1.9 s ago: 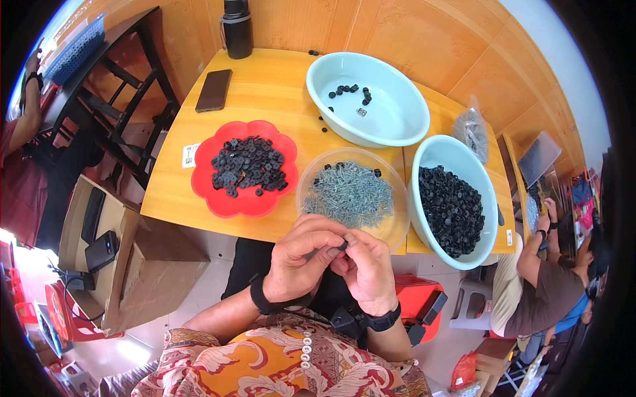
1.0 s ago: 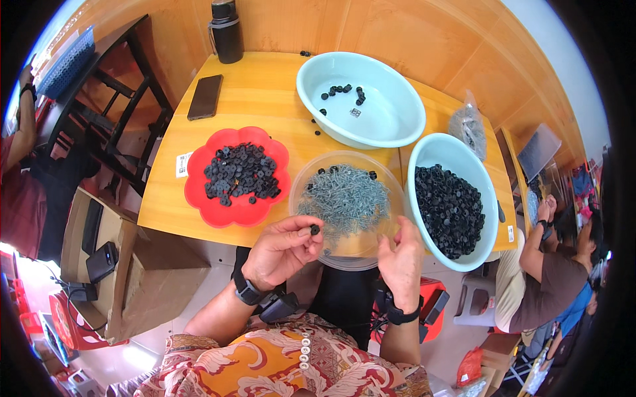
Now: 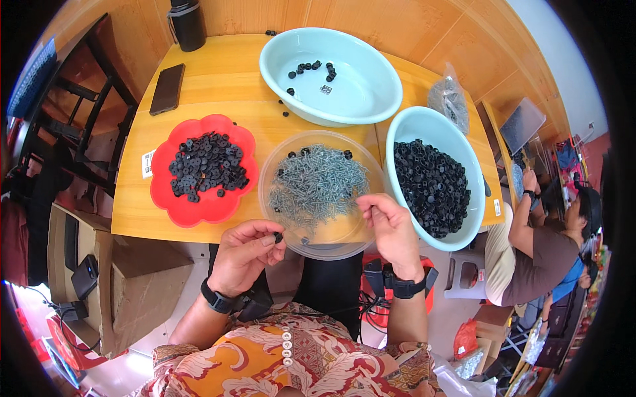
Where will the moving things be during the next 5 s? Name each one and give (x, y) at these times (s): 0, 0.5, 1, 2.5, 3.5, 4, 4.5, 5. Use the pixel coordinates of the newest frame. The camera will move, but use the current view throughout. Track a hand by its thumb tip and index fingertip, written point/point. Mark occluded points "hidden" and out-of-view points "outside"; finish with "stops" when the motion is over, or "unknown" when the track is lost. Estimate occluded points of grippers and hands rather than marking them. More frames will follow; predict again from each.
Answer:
small black plastic disc: (277, 237) (275, 234) (282, 234) hidden hidden hidden (301, 228) (315, 232)
black plastic cap: (359, 237) (359, 226) (360, 215) hidden hidden hidden hidden (357, 246)
left hand: (267, 239)/(276, 228) (263, 236)/(272, 225) (270, 236)/(281, 225) (333, 238)/(336, 235) (289, 215)/(293, 215) (282, 216)/(288, 215) (290, 228)/(299, 219) (324, 240)/(330, 231)
right hand: (372, 211)/(361, 205) (348, 215)/(344, 213) (351, 218)/(353, 213) (347, 224)/(334, 224) (368, 218)/(371, 218) (342, 218)/(341, 216) (352, 222)/(352, 223) (338, 248)/(341, 243)

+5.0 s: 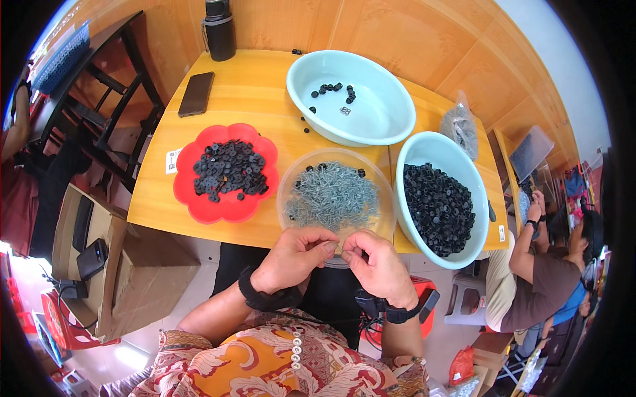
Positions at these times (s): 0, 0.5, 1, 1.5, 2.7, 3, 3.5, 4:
small black plastic disc: (326, 240) (338, 245) (323, 251) (321, 258) (318, 261) (317, 258) (311, 251) (312, 250)
black plastic cap: (364, 256) hidden hidden hidden hidden (342, 259) (352, 259) hidden
left hand: (334, 248)/(340, 241) (335, 247)/(339, 237) (314, 253)/(323, 242) (314, 261)/(322, 249) (314, 266)/(318, 256) (314, 263)/(319, 252) (302, 251)/(310, 241) (303, 251)/(311, 243)
right hand: (346, 256)/(349, 253) (363, 252)/(366, 249) (331, 266)/(337, 264) (331, 268)/(333, 266) (329, 270)/(331, 269) (326, 264)/(330, 263) (328, 261)/(329, 257) (336, 248)/(329, 243)

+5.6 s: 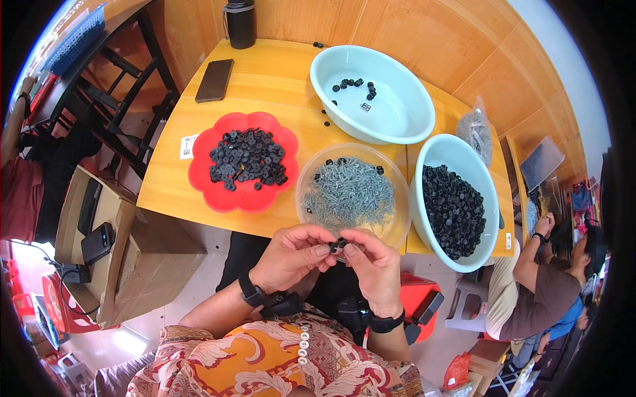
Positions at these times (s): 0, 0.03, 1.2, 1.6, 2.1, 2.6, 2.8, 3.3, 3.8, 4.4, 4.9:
left hand: (322, 249)/(331, 239) (322, 248)/(331, 238) (333, 262)/(338, 250) (334, 258)/(337, 245) (334, 259)/(335, 247) (330, 260)/(334, 251) (333, 261)/(335, 251) (333, 262)/(333, 253) (332, 259)/(331, 254) (328, 259)/(328, 248) (327, 259)/(326, 239)
right hand: (346, 249)/(344, 233) (346, 249)/(344, 233) (361, 256)/(350, 239) (356, 254)/(349, 235) (351, 254)/(347, 236) (350, 256)/(347, 239) (349, 257)/(347, 239) (344, 262)/(342, 244) stops

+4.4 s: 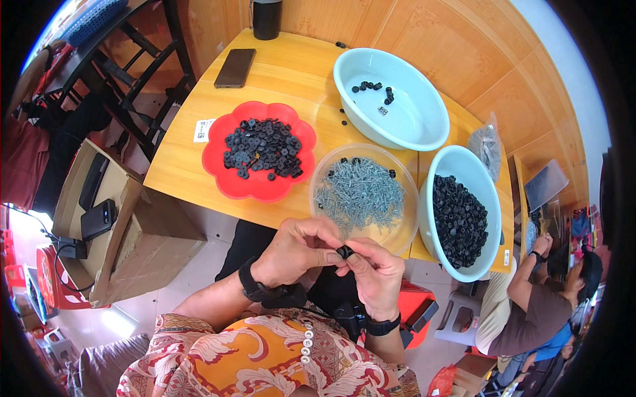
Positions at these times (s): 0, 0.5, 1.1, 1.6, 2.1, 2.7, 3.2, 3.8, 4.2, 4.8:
small black plastic disc: (343, 253) (344, 253) (345, 253) (347, 253) (346, 239) (343, 238) (348, 241) (333, 243) (322, 241) (324, 237)
black plastic cap: (346, 251) (347, 251) (348, 251) (350, 251) (349, 238) (345, 237) (350, 240) (334, 243) (324, 241) (326, 236)
left hand: (337, 259)/(338, 247) (337, 258)/(337, 239) (337, 251)/(336, 244) (342, 255)/(342, 241) (340, 237)/(347, 225) (334, 237)/(346, 229) (343, 254)/(351, 234) (326, 246)/(341, 238) (311, 239)/(330, 250) (308, 235)/(328, 237)
right hand: (350, 260)/(350, 242) (352, 261)/(350, 242) (350, 262)/(352, 244) (351, 259)/(353, 244) (351, 249)/(355, 230) (346, 250)/(351, 232) (361, 246)/(354, 238) (345, 259)/(339, 246) (339, 264)/(335, 251) (323, 244)/(330, 228)

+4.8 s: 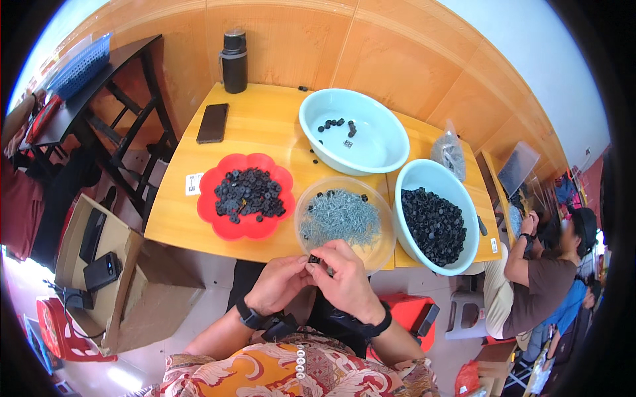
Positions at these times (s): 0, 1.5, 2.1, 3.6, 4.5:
left hand: (300, 261)/(317, 260) (265, 217)/(272, 207) (268, 217)/(264, 215) (271, 215)/(271, 209) (299, 244)/(300, 234)
right hand: (314, 266)/(317, 251) (429, 261)/(426, 245) (424, 249)/(420, 245) (339, 260)/(335, 254) (343, 256)/(343, 252)

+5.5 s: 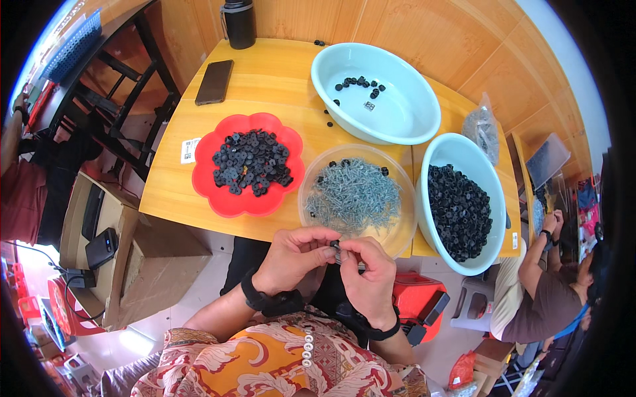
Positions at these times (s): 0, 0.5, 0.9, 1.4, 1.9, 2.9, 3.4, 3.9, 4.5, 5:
small black plastic disc: (334, 244) (335, 243) (337, 246) (336, 247) (335, 251) (329, 246) (314, 231) (301, 229) stops
left hand: (330, 252)/(337, 236) (331, 252)/(336, 237) (329, 251)/(335, 239) (327, 253)/(335, 240) (327, 252)/(333, 242) (318, 248)/(329, 238) (303, 231)/(314, 224) (290, 229)/(301, 222) stops
right hand: (346, 255)/(344, 245) (348, 256)/(347, 246) (347, 258)/(346, 248) (347, 257)/(346, 249) (346, 257)/(343, 248) (345, 255)/(341, 246) (399, 233)/(401, 229) (433, 246)/(436, 236) (451, 231)/(446, 219) (448, 211)/(445, 199)

